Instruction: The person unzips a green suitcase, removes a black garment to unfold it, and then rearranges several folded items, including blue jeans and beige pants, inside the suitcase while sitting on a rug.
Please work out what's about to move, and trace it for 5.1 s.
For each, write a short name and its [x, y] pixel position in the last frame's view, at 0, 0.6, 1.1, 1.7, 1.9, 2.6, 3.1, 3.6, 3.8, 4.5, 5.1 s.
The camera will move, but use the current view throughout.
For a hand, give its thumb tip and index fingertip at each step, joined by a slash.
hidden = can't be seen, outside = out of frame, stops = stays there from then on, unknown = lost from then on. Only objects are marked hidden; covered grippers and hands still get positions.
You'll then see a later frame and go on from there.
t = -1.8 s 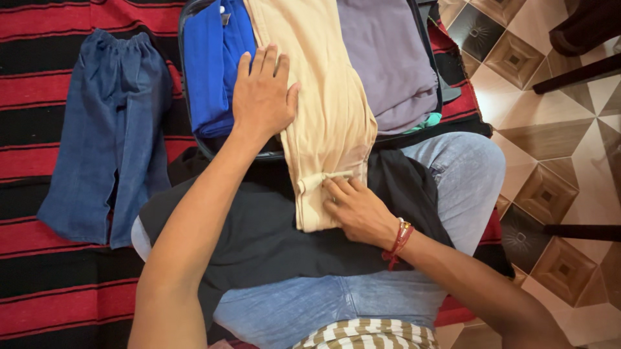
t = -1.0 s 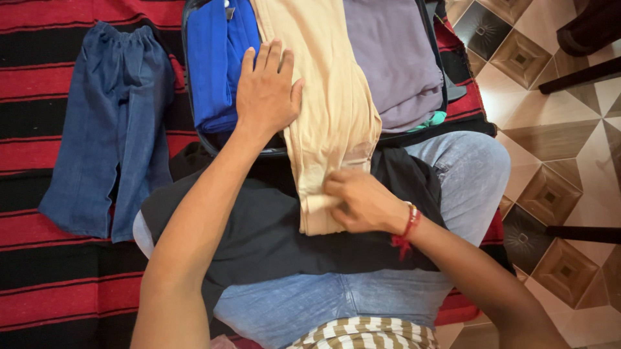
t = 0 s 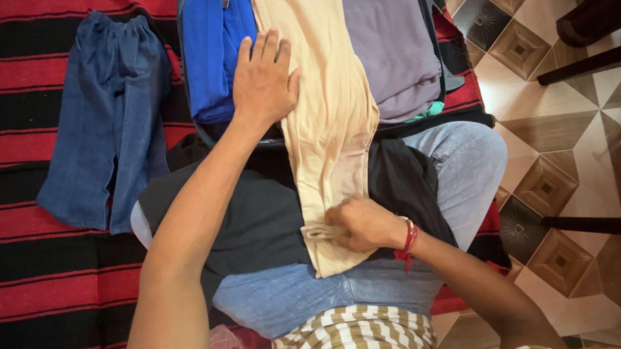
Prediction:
beige drawstring pants: [326, 97] [325, 99] [325, 110] [314, 106] [319, 113] [317, 101] [315, 92] [323, 98] [324, 86] [331, 85] [331, 90]
left hand: [299, 72]/[284, 40] [298, 72]/[284, 39] [302, 75]/[290, 45] [247, 9]/[251, 10] outside/[249, 5] outside outside [297, 88]/[287, 70] [334, 113]/[324, 102] [366, 125]/[362, 118] [362, 118]/[373, 125]
right hand: [338, 240]/[331, 221] [337, 245]/[328, 244] [268, 13]/[284, 3] [274, 5]/[280, 5] outside unknown

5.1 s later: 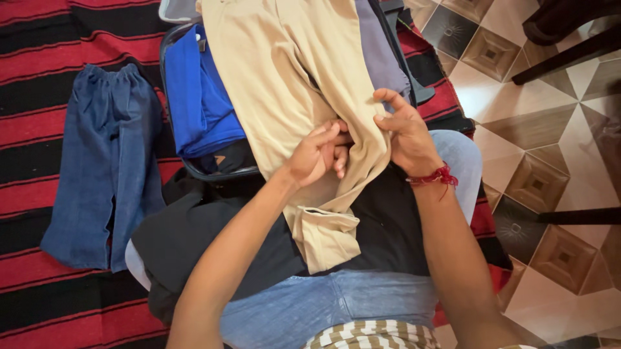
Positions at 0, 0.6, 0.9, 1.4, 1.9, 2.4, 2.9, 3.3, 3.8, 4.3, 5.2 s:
beige drawstring pants: [303, 102] [310, 105] [305, 109] [307, 116] [312, 124] [316, 133] [316, 128] [321, 127] [317, 121] [316, 124] [307, 102]
left hand: [336, 125]/[348, 130] [355, 156]/[337, 140] [346, 159]/[333, 143] [348, 182]/[330, 182] [379, 247]/[380, 235] [307, 201]/[282, 184] [328, 233]/[316, 226] [345, 259]/[344, 237] [333, 303]/[328, 282] [272, 165]/[256, 173] [221, 42]/[209, 49]
right hand: [377, 117]/[377, 94] [408, 101]/[415, 87] [386, 125]/[409, 99] [396, 140]/[389, 133] [385, 185]/[384, 163] [403, 192]/[392, 174] [330, 204]/[337, 186] [333, 194]/[334, 183] [327, 237]/[318, 227] [319, 180]/[325, 163] [345, 29]/[347, 29]

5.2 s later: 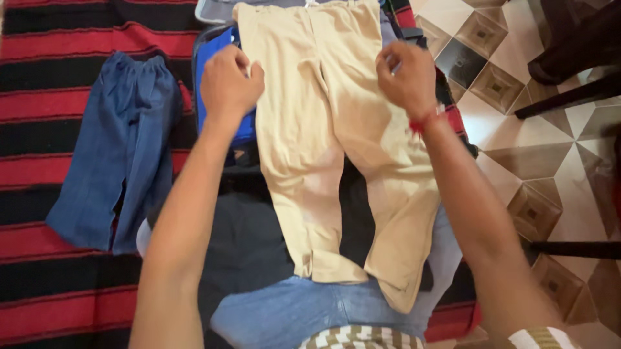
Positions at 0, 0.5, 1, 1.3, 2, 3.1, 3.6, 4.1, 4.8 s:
beige drawstring pants: [335, 131] [334, 116] [326, 111] [330, 107] [341, 134] [334, 150] [318, 69] [304, 73] [313, 124]
left hand: [258, 65]/[244, 71] [241, 1]/[238, 6] [229, 24]/[226, 16] [258, 18]/[254, 20] [267, 111]/[253, 104] [264, 166]/[262, 151] [244, 69]/[238, 62] [207, 67]/[213, 76] [282, 165]/[285, 150]
right hand: [380, 64]/[382, 64] [377, 10]/[376, 13] [377, 14]/[377, 14] [386, 10]/outside [393, 105]/[397, 102] [393, 153]/[395, 150] [358, 74]/[368, 40] [415, 75]/[398, 63] [371, 156]/[368, 144]

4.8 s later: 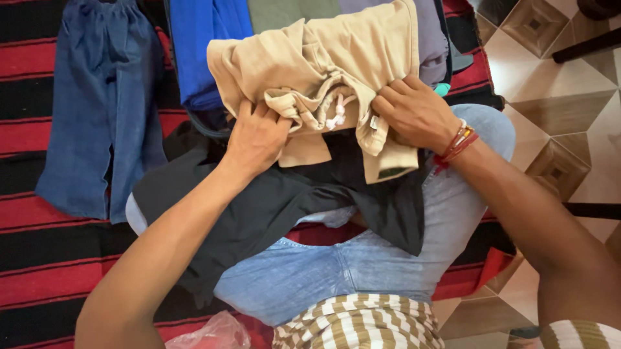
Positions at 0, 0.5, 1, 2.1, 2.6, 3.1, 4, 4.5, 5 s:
beige drawstring pants: [320, 82] [310, 82] [205, 121] [61, 217] [97, 171] [121, 124] [111, 157] [120, 162] [116, 169]
left hand: [285, 129]/[288, 113] [267, 122]/[259, 107] [81, 137]/[40, 100] outside outside [45, 78]/[4, 53] [157, 221]/[143, 217] [115, 233]/[144, 221] [129, 227]/[128, 223]
right hand: [383, 120]/[382, 106] [386, 114]/[383, 100] [267, 133]/[253, 105] [86, 140]/[88, 132] [144, 41]/[136, 49] [127, 42]/[117, 22] [153, 189]/[140, 182] [163, 203]/[162, 196] [145, 193]/[144, 195]

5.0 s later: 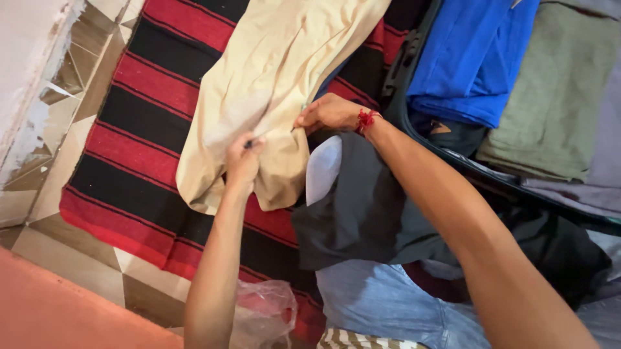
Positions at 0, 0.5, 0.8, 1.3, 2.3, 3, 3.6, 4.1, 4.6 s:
beige drawstring pants: [272, 82] [277, 74] [275, 77] [275, 77] [278, 71] [290, 45] stops
black garment: [417, 215] [417, 215] [417, 215] [417, 215] [417, 215] [417, 215] [428, 194] [424, 198] [465, 212]
left hand: [265, 140]/[264, 136] [277, 180]/[274, 178] [258, 198]/[260, 194] [189, 171]/[179, 172] [157, 164]/[141, 167] [395, 147]/[394, 135] [435, 254]/[442, 245] [440, 280]/[432, 269] [500, 174]/[499, 154]
right hand: [300, 122]/[296, 123] [309, 142]/[311, 148] [307, 137]/[307, 141] [259, 135]/[257, 120] [220, 164]/[217, 167] [408, 152]/[407, 143] [472, 271]/[471, 258] [455, 288]/[449, 282] [543, 164]/[552, 162]

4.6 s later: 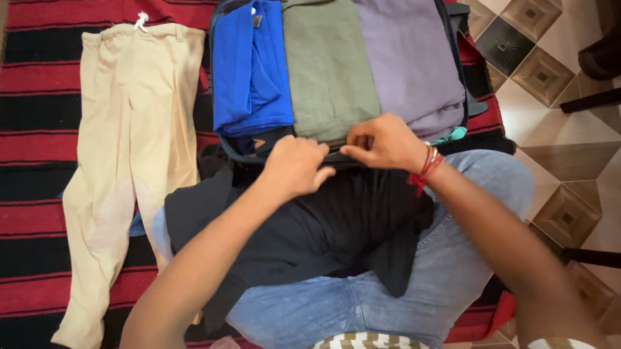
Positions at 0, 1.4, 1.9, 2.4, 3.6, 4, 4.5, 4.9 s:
bright blue shirt: [252, 68] [260, 70] [241, 50] [311, 71] [293, 69] [311, 55] [342, 52] [348, 37]
left hand: [330, 171]/[321, 156] [294, 125]/[245, 68] [239, 78]/[229, 61] [316, 147]/[323, 94] [233, 70]/[245, 69] [243, 6]/outside [319, 44]/[299, 31] unknown
right hand: [344, 151]/[352, 146] [347, 133]/[353, 110] [351, 128]/[354, 111] [359, 116]/[361, 105] [346, 63]/[355, 63] [353, 77]/[355, 66] [345, 85]/[337, 92] [333, 56]/[306, 61]

